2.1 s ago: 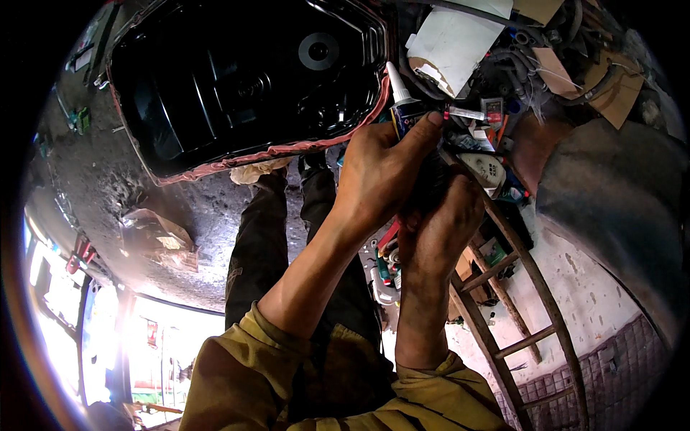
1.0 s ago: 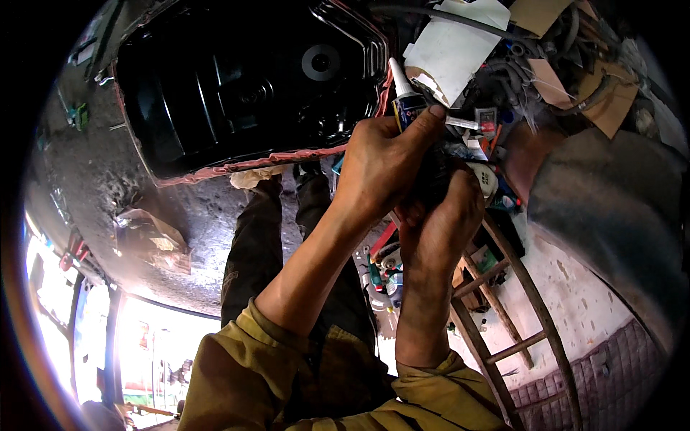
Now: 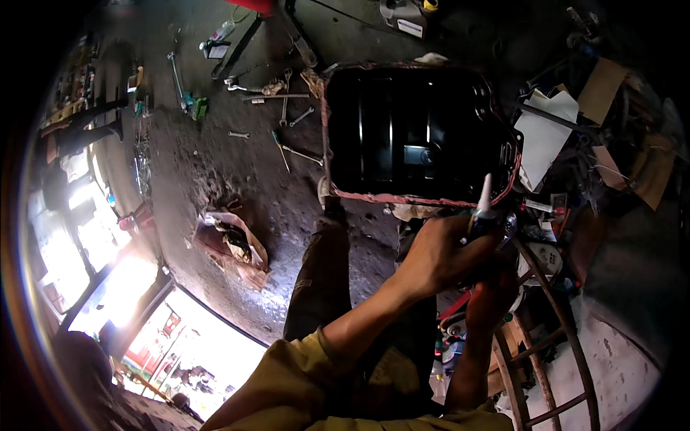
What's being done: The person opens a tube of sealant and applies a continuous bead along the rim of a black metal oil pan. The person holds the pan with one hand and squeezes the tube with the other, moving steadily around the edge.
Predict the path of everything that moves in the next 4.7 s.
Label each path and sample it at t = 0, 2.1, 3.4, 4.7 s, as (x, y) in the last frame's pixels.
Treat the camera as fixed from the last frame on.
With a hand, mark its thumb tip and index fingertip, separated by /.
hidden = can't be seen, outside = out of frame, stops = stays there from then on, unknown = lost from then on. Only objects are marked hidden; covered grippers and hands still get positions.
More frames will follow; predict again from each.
dark blue sealant tube with white nozzle: (485, 224) (475, 140) (496, 148) (496, 149)
left hand: (493, 234)/(480, 245) (497, 135)/(479, 154) (512, 146)/(496, 152) (512, 148)/(489, 148)
right hand: (485, 260)/(484, 252) (473, 122)/(467, 151) (493, 137)/(482, 148) (497, 135)/(485, 149)

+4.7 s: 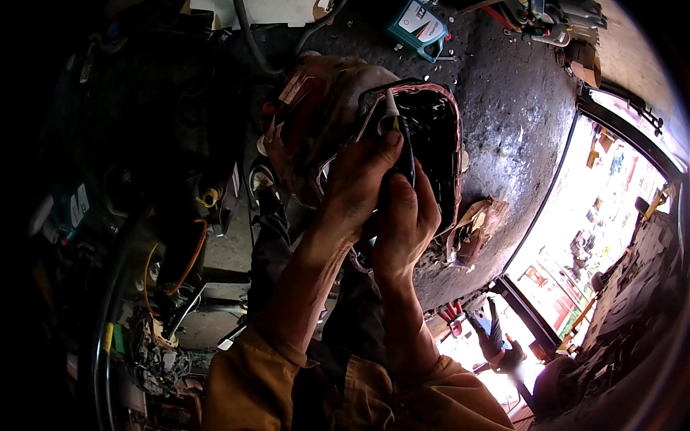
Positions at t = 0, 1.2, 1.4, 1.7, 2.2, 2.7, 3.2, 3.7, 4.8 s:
dark blue sealant tube with white nozzle: (405, 153) (394, 159) (391, 160) (387, 164) (387, 174) (394, 162) (386, 174) (383, 182) (377, 193)
left hand: (395, 132)/(405, 157) (380, 136)/(394, 161) (377, 136)/(392, 160) (373, 143)/(388, 160) (373, 153)/(389, 162) (384, 147)/(396, 157) (372, 158)/(390, 164) (369, 167)/(387, 175) (364, 180)/(382, 189)
right hand: (400, 175)/(401, 150) (390, 180)/(394, 155) (386, 183)/(391, 155) (382, 186)/(387, 158) (381, 199)/(387, 168) (387, 187)/(393, 157) (380, 200)/(389, 167) (379, 208)/(388, 176) (373, 221)/(382, 187)

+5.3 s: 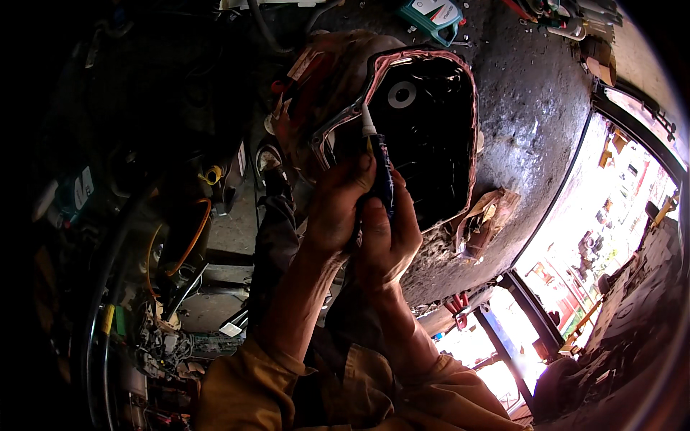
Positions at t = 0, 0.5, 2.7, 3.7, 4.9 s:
dark blue sealant tube with white nozzle: (383, 170) (376, 171) (350, 192) (341, 199) (346, 211)
left hand: (369, 157)/(388, 169) (355, 156)/(381, 167) unknown
right hand: (376, 200)/(387, 165) (371, 202)/(380, 170) (344, 223)/(360, 186) (335, 230)/(352, 191) (342, 241)/(360, 202)

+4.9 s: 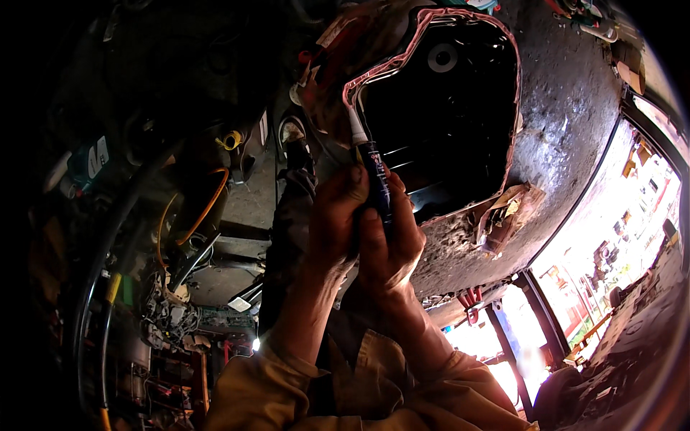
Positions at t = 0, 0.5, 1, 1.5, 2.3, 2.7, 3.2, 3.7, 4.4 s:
dark blue sealant tube with white nozzle: (376, 177) (380, 184) (381, 191) (388, 161) (379, 167) (377, 164) (379, 167) (377, 166) (387, 153)
left hand: (357, 167)/(385, 171) (360, 174)/(388, 179) (360, 181)/(389, 184) (362, 150)/(393, 154) (356, 156)/(390, 159) (351, 154)/(386, 154) (355, 155)/(392, 158) (356, 156)/(392, 157) (362, 142)/(395, 146)
right hand: (370, 209)/(393, 168) (374, 216)/(397, 177) (376, 224)/(397, 185) (380, 199)/(399, 157) (372, 201)/(390, 163) (370, 197)/(388, 159) (370, 199)/(391, 160) (372, 200)/(395, 159) (378, 190)/(397, 152)

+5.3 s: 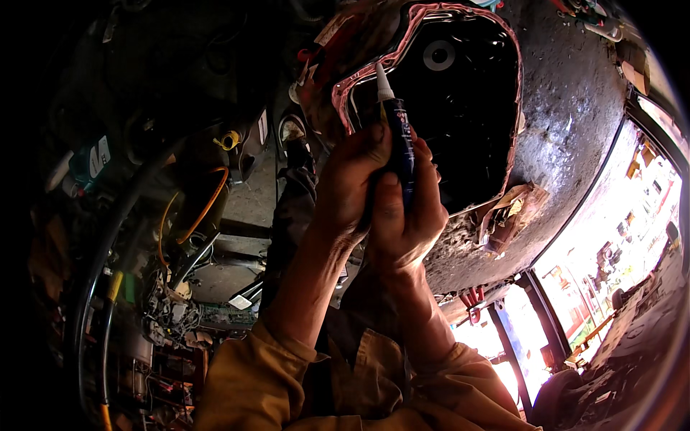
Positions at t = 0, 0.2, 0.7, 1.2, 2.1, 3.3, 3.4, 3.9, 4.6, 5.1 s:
dark blue sealant tube with white nozzle: (400, 138) (402, 138) (407, 134) (414, 130) (442, 95) (452, 84) (460, 78) (464, 73) (466, 73) (472, 68)
left hand: (376, 125)/(412, 133) (377, 126)/(412, 134) (387, 121)/(417, 130) (396, 117)/(422, 130) (419, 81)/(452, 95) (426, 60)/(464, 75) (441, 56)/(469, 74) (442, 53)/(470, 69) (447, 49)/(476, 69) (452, 45)/(482, 65)
right hand: (389, 173)/(414, 136) (390, 175)/(412, 140) (395, 171)/(416, 136) (401, 167)/(421, 133) (436, 133)/(454, 96) (446, 116)/(461, 83) (453, 109)/(469, 77) (459, 102)/(475, 71) (465, 103)/(474, 73) (469, 97)/(477, 70)

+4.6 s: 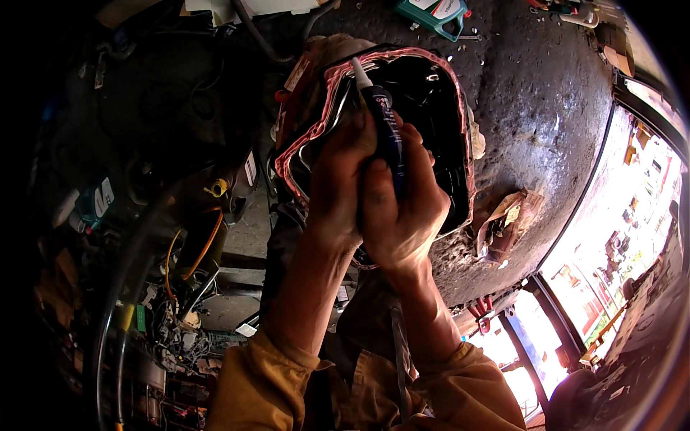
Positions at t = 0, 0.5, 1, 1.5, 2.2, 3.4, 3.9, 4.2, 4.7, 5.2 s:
dark blue sealant tube with white nozzle: (386, 127) (391, 120) (415, 115) (423, 112) (412, 123) (422, 115) (429, 112) (479, 140) (513, 193) (478, 156)
left hand: (363, 108)/(398, 118) (366, 103)/(402, 113) (391, 98)/(421, 112) (400, 93)/(429, 107) (391, 108)/(424, 121) (400, 100)/(436, 107) (408, 98)/(437, 105) (472, 120)/(489, 139) (511, 184)/(514, 199) (461, 135)/(481, 154)
right hand: (382, 162)/(399, 121) (384, 155)/(402, 117) (409, 147)/(425, 113) (416, 142)/(434, 111) (405, 156)/(423, 122) (416, 146)/(439, 107) (418, 142)/(445, 105) (469, 169)/(485, 140) (512, 223)/(510, 197) (476, 177)/(477, 154)

